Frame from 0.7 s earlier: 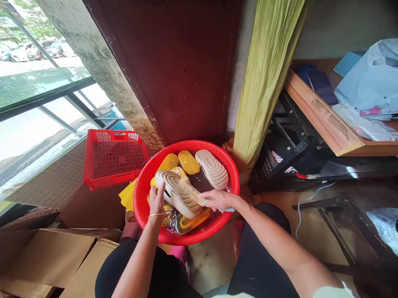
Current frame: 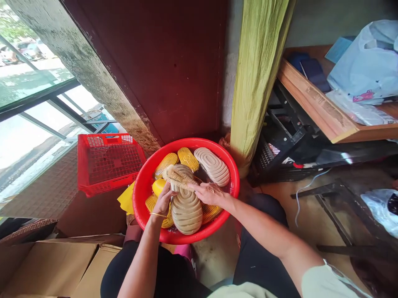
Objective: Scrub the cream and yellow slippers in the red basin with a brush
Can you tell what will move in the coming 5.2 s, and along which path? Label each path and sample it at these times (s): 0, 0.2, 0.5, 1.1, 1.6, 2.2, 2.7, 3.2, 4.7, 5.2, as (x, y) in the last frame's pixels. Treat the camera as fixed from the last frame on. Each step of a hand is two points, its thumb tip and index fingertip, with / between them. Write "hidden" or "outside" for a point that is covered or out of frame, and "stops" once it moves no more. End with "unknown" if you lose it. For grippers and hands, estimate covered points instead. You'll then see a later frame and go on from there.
scrubbing brush: (182, 180) (201, 171) (203, 177) (197, 171) (182, 181) (203, 174) (195, 172) hidden (196, 174) (201, 172)
cream clog slipper: (185, 201) (188, 199) (188, 198) (188, 200) (188, 202) (193, 198) (190, 199) (190, 199) (184, 187) (190, 183)
left hand: (177, 193)/(177, 177) (180, 190)/(178, 176) (181, 189)/(178, 180) (182, 193)/(181, 188) (172, 189)/(181, 185) (189, 197)/(184, 187) (188, 203)/(185, 188) (188, 200)/(183, 192) (182, 196)/(179, 189) (192, 205)/(182, 187)
right hand: (199, 189)/(191, 180) (208, 185)/(202, 177) (212, 189)/(208, 185) (207, 187)/(199, 180) (200, 195)/(192, 186) (212, 190)/(207, 179) (207, 187)/(199, 177) unknown

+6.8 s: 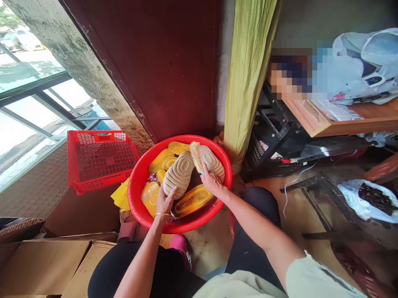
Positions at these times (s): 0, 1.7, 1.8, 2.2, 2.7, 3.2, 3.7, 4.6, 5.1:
scrubbing brush: (198, 160) (197, 174) (194, 167) (207, 147) (209, 157) (191, 167) (193, 163) (192, 175) (190, 177)
cream clog slipper: (178, 175) (184, 172) (182, 171) (186, 158) (205, 163) stops
yellow clog slipper: (162, 176) (162, 176) (162, 176) (162, 176) (162, 176) (171, 179) (164, 183) (162, 196) (155, 190)
left hand: (175, 187)/(169, 181) (185, 184)/(178, 181) (179, 180)/(173, 176) (195, 173)/(184, 162) (205, 188)/(205, 182) (185, 188)/(171, 177) (178, 191)/(165, 183) (155, 201)/(146, 190) (149, 200)/(139, 189)
right hand: (202, 178)/(203, 166) (202, 191)/(195, 177) (203, 185)/(196, 171) (213, 168)/(209, 151) (218, 174)/(212, 159) (199, 186)/(195, 171) (208, 180)/(201, 166) (202, 190)/(194, 180) (199, 191)/(192, 182)

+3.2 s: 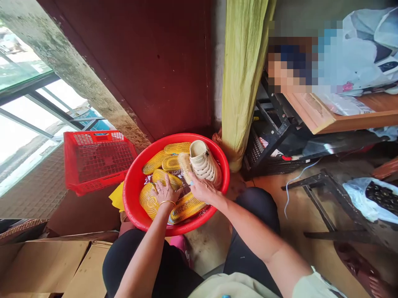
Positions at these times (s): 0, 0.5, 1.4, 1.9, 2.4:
scrubbing brush: (186, 168) (188, 164) (188, 175) (186, 178) (170, 201)
yellow clog slipper: (167, 180) (160, 184) (156, 198) (148, 193) (172, 197)
left hand: (182, 189)/(167, 177) (174, 192)/(161, 184) (148, 204)/(140, 193) (141, 203)/(132, 192) (174, 208)/(171, 199)
right hand: (194, 188)/(190, 172) (204, 181)/(197, 167) (198, 191)/(190, 180) (196, 192)/(188, 182) (187, 210)/(176, 201)

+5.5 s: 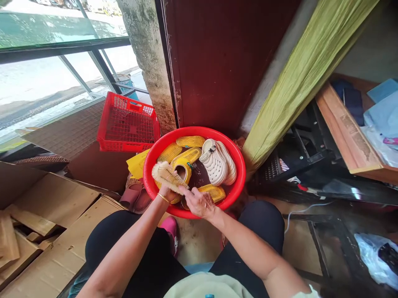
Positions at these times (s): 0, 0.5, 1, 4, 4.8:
scrubbing brush: (170, 180) (190, 180) (190, 192) (190, 190) (205, 183)
yellow clog slipper: (180, 174) (180, 171) (182, 172) (181, 166) (180, 148)
left hand: (178, 174)/(180, 174) (175, 171)/(178, 170) (178, 172)/(179, 170) (179, 171)/(177, 168) (178, 165)/(161, 151)
right hand: (186, 201)/(180, 188) (196, 198)/(191, 186) (201, 207)/(191, 195) (194, 198)/(187, 187) (213, 198)/(206, 189)

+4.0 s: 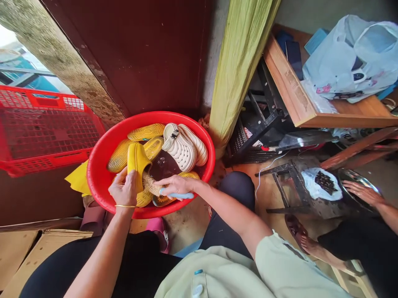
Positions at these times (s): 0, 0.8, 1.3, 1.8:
scrubbing brush: (155, 186) (173, 173) (167, 171) (147, 159)
yellow clog slipper: (137, 164) (116, 144) (137, 162) (139, 167)
left hand: (134, 171)/(133, 168) (120, 167)/(85, 156) (122, 165)/(137, 159) (129, 164)/(139, 159)
right hand: (162, 193)/(152, 184) (186, 185)/(176, 178) (181, 182)/(172, 176) (175, 174)/(162, 167)

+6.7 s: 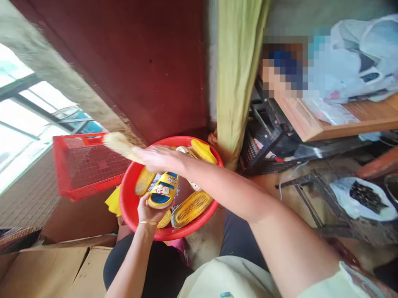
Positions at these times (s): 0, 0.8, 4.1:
scrubbing brush: (126, 148) (173, 181) (178, 207)
yellow slide with blue insole: (164, 190) (160, 194) (163, 204)
left hand: (151, 195)/(159, 188) (155, 205)/(155, 196) (157, 193)/(156, 192)
right hand: (155, 164)/(150, 156) (186, 196)/(175, 187) (192, 217)/(182, 207)

